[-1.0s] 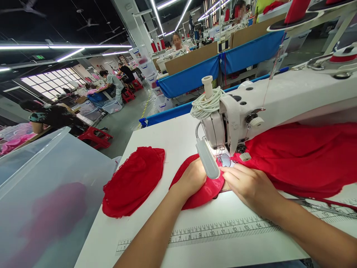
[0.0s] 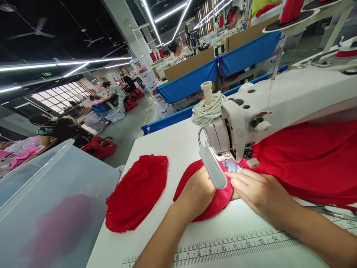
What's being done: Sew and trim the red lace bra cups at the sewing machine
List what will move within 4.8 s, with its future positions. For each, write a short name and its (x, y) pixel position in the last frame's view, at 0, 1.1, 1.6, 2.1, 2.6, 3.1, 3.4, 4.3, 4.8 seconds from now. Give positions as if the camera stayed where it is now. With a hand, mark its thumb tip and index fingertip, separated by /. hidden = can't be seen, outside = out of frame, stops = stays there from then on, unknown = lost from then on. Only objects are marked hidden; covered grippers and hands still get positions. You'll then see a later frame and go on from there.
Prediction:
red lace bra cup: (203, 191) (201, 185) (200, 185) (200, 186) (199, 185) (199, 184) (199, 185) (196, 182) (195, 182)
left hand: (219, 178)/(223, 184) (219, 187)/(224, 187) (220, 185)/(221, 191) (218, 186)/(220, 192) (220, 186)/(220, 194) (224, 184)/(222, 191) (225, 182)/(222, 191) (218, 194)/(224, 197) (222, 190)/(227, 193)
right hand: (238, 183)/(231, 187) (239, 182)/(229, 183) (237, 184)/(229, 185) (242, 180)/(235, 183) (236, 185)/(231, 188) (236, 184)/(229, 186) (236, 182)/(231, 187) (237, 179)/(232, 185) (236, 180)/(237, 189)

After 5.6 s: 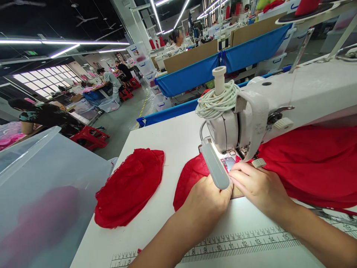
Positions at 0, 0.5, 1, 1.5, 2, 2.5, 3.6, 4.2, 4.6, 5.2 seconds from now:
left hand: (218, 190)/(227, 191) (215, 194)/(228, 187) (213, 194)/(228, 188) (212, 196)/(225, 193) (213, 191)/(224, 194) (214, 191)/(225, 199) (220, 196)/(234, 191) (215, 199)/(227, 195) (219, 192)/(230, 191) (220, 192)/(229, 191)

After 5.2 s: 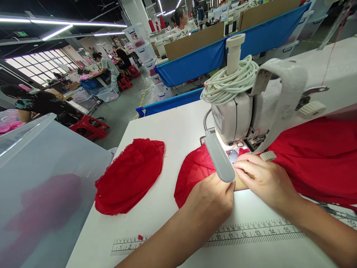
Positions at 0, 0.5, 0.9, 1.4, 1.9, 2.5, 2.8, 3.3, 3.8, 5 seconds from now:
red lace bra cup: (197, 172) (197, 171) (197, 170) (200, 170) (202, 172) (201, 172) (201, 172) (198, 168) (197, 167) (197, 164)
left hand: (223, 184)/(231, 184) (221, 185)/(231, 184) (223, 183)/(231, 184) (226, 178)/(226, 185) (229, 171)/(230, 177) (227, 175)/(231, 174) (227, 173)/(230, 171) (231, 191)/(229, 179) (230, 191)/(228, 180) (236, 195)/(228, 177)
right hand: (240, 167)/(233, 171) (239, 167)/(233, 173) (239, 167)/(235, 174) (240, 173)/(240, 180) (247, 173)/(242, 180) (249, 173)/(242, 180) (246, 171)/(241, 178) (247, 171)/(240, 176) (246, 171)/(239, 175) (242, 169)/(232, 164)

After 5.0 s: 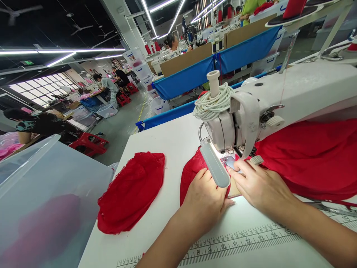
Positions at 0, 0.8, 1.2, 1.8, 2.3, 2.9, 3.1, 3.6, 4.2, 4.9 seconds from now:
red lace bra cup: (197, 173) (197, 172) (197, 172) (197, 170) (197, 174) (202, 208) (210, 247) (210, 240) (218, 241) outside
left hand: (236, 200)/(227, 183) (234, 194)/(228, 184) (232, 190)/(228, 183) (229, 191)/(227, 182) (229, 197)/(225, 184) (240, 245)/(228, 223) (183, 185)/(183, 174) (190, 185)/(190, 187) (194, 183)/(193, 187) (266, 241)/(290, 246)
right hand: (239, 174)/(230, 170) (241, 176)/(231, 177) (241, 174)/(232, 176) (240, 174)/(232, 176) (240, 187)/(227, 188) (256, 236)/(234, 241) (253, 228)/(236, 229) (225, 204)/(221, 203) (236, 197)/(227, 190) outside

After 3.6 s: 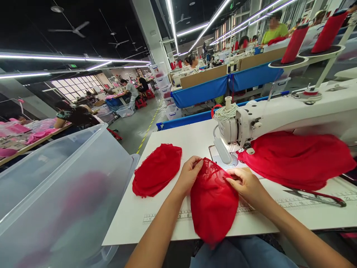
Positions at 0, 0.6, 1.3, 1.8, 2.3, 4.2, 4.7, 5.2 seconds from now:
red lace bra cup: (214, 201) (220, 200) (309, 208) (310, 159) (291, 157) (282, 156) stops
left hand: (206, 160)/(203, 165) (208, 159)/(205, 165) (249, 191)/(262, 195) (261, 149)/(263, 148) unknown
right hand: (226, 176)/(223, 178) (234, 173)/(228, 172) (349, 186)/(330, 181) (345, 144)/(335, 147) (314, 143)/(299, 139) unknown

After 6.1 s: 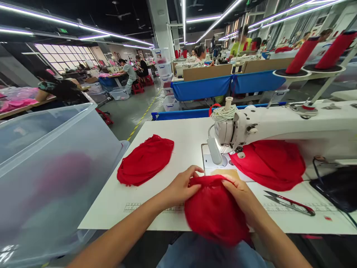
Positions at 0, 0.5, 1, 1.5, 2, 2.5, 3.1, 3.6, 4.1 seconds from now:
red lace bra cup: (215, 209) (220, 202) (217, 191) (218, 186) (220, 188) (217, 200) (220, 204) (225, 199) (223, 199)
left hand: (203, 191)/(206, 177) (205, 164)/(198, 177) (200, 161)/(196, 171) (192, 157)/(201, 166) (211, 177)/(211, 176) (198, 172)/(202, 172) (203, 175)/(204, 175) (211, 183)/(207, 180) (208, 176)/(208, 176)
right hand: (218, 178)/(209, 178) (225, 173)/(217, 174) unknown

